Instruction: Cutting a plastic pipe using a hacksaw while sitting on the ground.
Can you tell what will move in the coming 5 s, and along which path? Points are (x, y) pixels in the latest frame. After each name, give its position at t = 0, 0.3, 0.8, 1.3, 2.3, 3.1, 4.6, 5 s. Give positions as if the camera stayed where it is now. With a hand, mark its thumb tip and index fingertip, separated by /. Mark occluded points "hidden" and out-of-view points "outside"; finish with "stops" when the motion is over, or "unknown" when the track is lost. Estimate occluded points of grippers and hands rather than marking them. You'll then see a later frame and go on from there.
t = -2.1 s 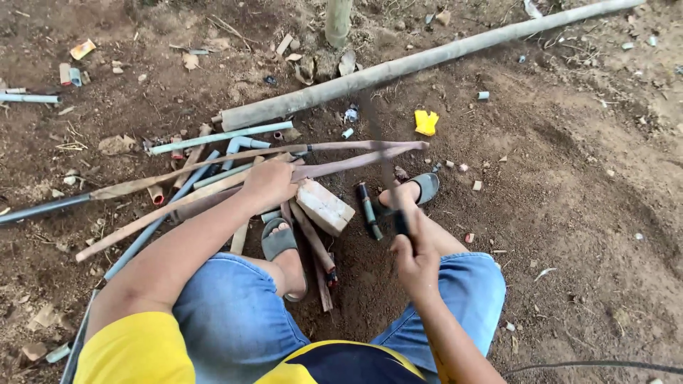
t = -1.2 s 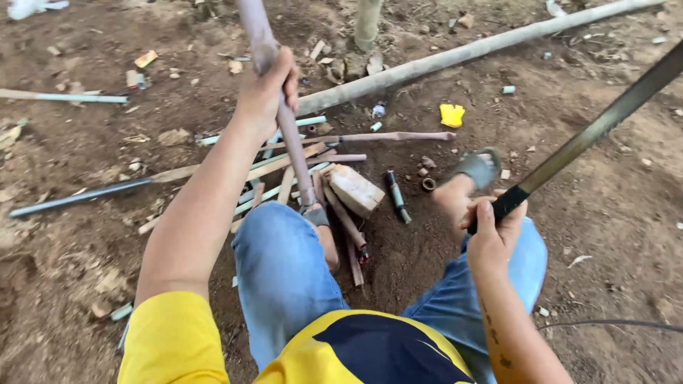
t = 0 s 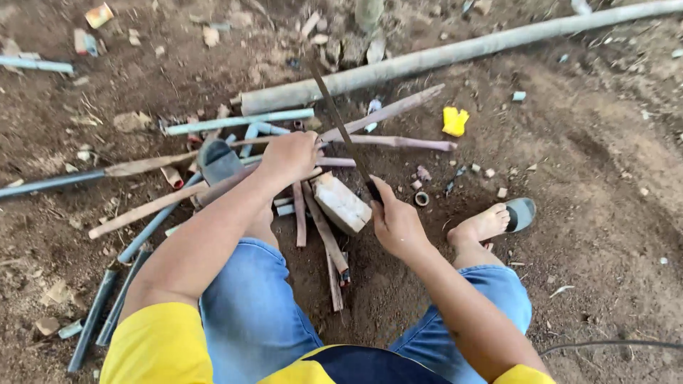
hand saw with black handle: (348, 141) (331, 148) (332, 146) (333, 149) (346, 191) stops
long flattened mauve plastic pipe: (318, 142) (323, 142) (323, 147) (325, 144) (323, 157) (332, 157) (336, 152) (334, 164)
left hand: (314, 148)/(307, 148) (317, 152)/(307, 159) (321, 156)/(313, 162) (322, 156)/(310, 158) (322, 166)/(313, 171) (327, 161)/(331, 168) (328, 157)/(330, 170) (332, 163)/(334, 173)
right hand: (379, 202)/(376, 178) (366, 207)/(360, 176) (368, 215)/(358, 181) (374, 211)/(359, 183) (359, 223)/(353, 197) (370, 232)/(362, 214) stops

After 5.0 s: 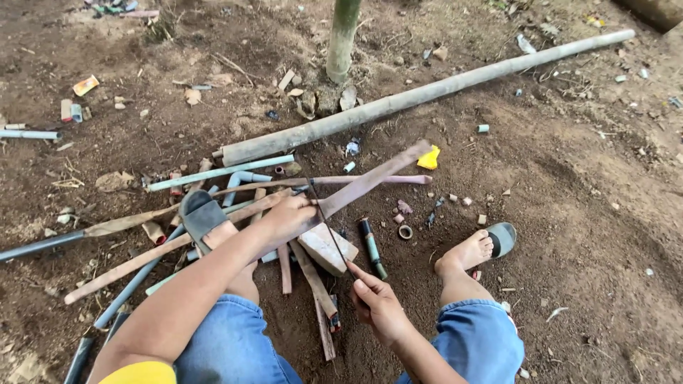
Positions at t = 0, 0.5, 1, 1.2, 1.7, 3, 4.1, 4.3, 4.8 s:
hand saw with black handle: (334, 240) (340, 208) (323, 229) (325, 234) (331, 246) (327, 248) (331, 242) (333, 235) (325, 233)
left hand: (315, 211)/(317, 220) (316, 230)/(311, 221) (302, 224)/(294, 229) (306, 222)/(296, 236) (310, 227)/(299, 234) (301, 214)/(291, 227) (308, 228)/(303, 234) (316, 226)/(309, 230) (306, 228)/(297, 233)
right hand: (357, 283)/(348, 263) (369, 278)/(361, 255) (359, 290)/(348, 271) (359, 292)/(349, 273) (357, 288)/(347, 270) (353, 294)/(344, 277) (354, 282)/(345, 266) (354, 272)/(344, 261) (349, 277)/(340, 262)

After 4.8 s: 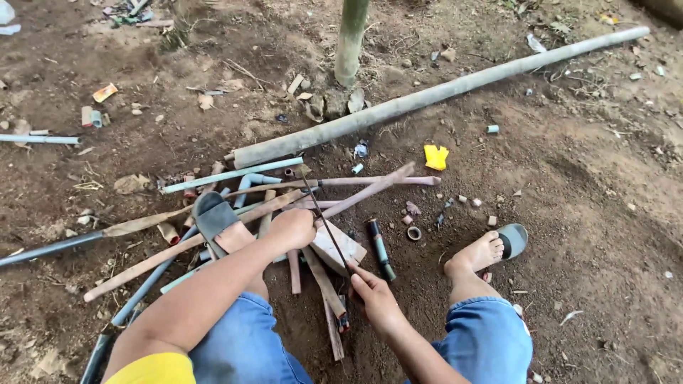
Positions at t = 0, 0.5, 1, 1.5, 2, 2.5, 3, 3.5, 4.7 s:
long flattened mauve plastic pipe: (318, 218) (324, 222) (318, 219) (324, 226) (312, 216) (305, 221) (298, 219) (295, 212) (307, 222)
left hand: (311, 229)/(302, 234) (317, 231)/(306, 236) (313, 230)/(304, 234) (317, 233)/(311, 238) (303, 229)/(299, 238) (301, 237)/(288, 239) (300, 231)/(282, 233) (296, 228)/(283, 229) (306, 226)/(307, 233)
right hand: (354, 278)/(345, 263) (353, 274)/(344, 259) (353, 279)/(344, 264) (352, 273)/(343, 260) (350, 278)/(342, 264) (348, 293)/(343, 265) (350, 300)/(336, 262) (354, 302)/(339, 264) (365, 307)/(353, 272)

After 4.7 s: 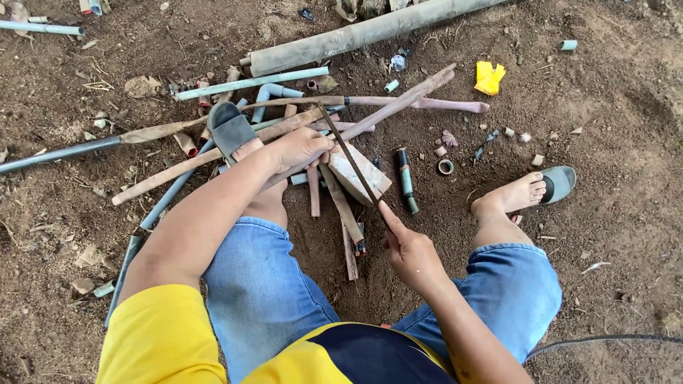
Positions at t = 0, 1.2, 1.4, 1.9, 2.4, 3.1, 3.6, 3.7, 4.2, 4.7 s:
long flattened mauve plastic pipe: (336, 142) (339, 137) (337, 140) (339, 141) (346, 146) (342, 133) (340, 136) (349, 150) (344, 139) (334, 137)
left hand: (335, 146)/(335, 155) (333, 148)/(328, 156) (332, 150)/(327, 158) (336, 149)/(330, 158) (342, 154)/(339, 158) (335, 144)/(336, 146) (338, 149)/(338, 148) (344, 158)/(339, 156) (342, 150)/(338, 153) (334, 150)/(327, 155)

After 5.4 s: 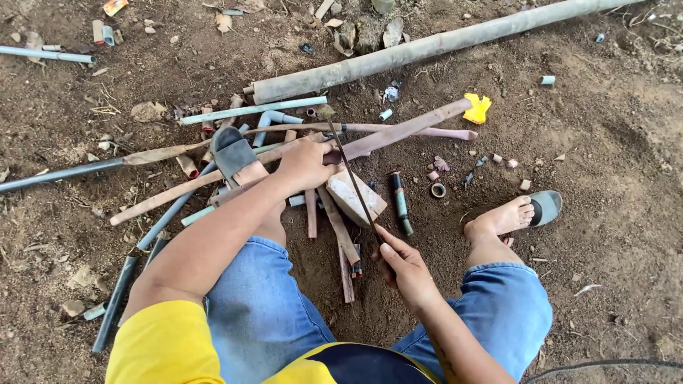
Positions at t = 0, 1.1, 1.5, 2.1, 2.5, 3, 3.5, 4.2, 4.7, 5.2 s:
hand saw with black handle: (357, 192) (360, 187) (360, 186) (365, 191) (364, 186) (362, 184) (363, 185) (363, 181) (362, 172) (362, 187)
long flattened mauve plastic pipe: (337, 156) (343, 162) (346, 163) (346, 161) (346, 161) (344, 160) (346, 162) (347, 159) (352, 169) (343, 151)
left hand: (339, 169)/(335, 155) (345, 174)/(328, 179) (347, 175)/(334, 180) (344, 173)/(338, 174) (347, 173)/(341, 172) (346, 173)/(343, 169) (346, 176)/(336, 180) (347, 173)/(338, 176) (350, 177)/(343, 182) (339, 160)/(332, 166)
right hand: (386, 247)/(379, 226) (387, 243)/(380, 223) (387, 241)/(381, 222) (386, 237)/(378, 219) (384, 233)/(377, 212) (385, 234)/(378, 213) (382, 231)/(376, 209) (384, 230)/(376, 211) (385, 228)/(378, 209) (383, 235)/(375, 217)

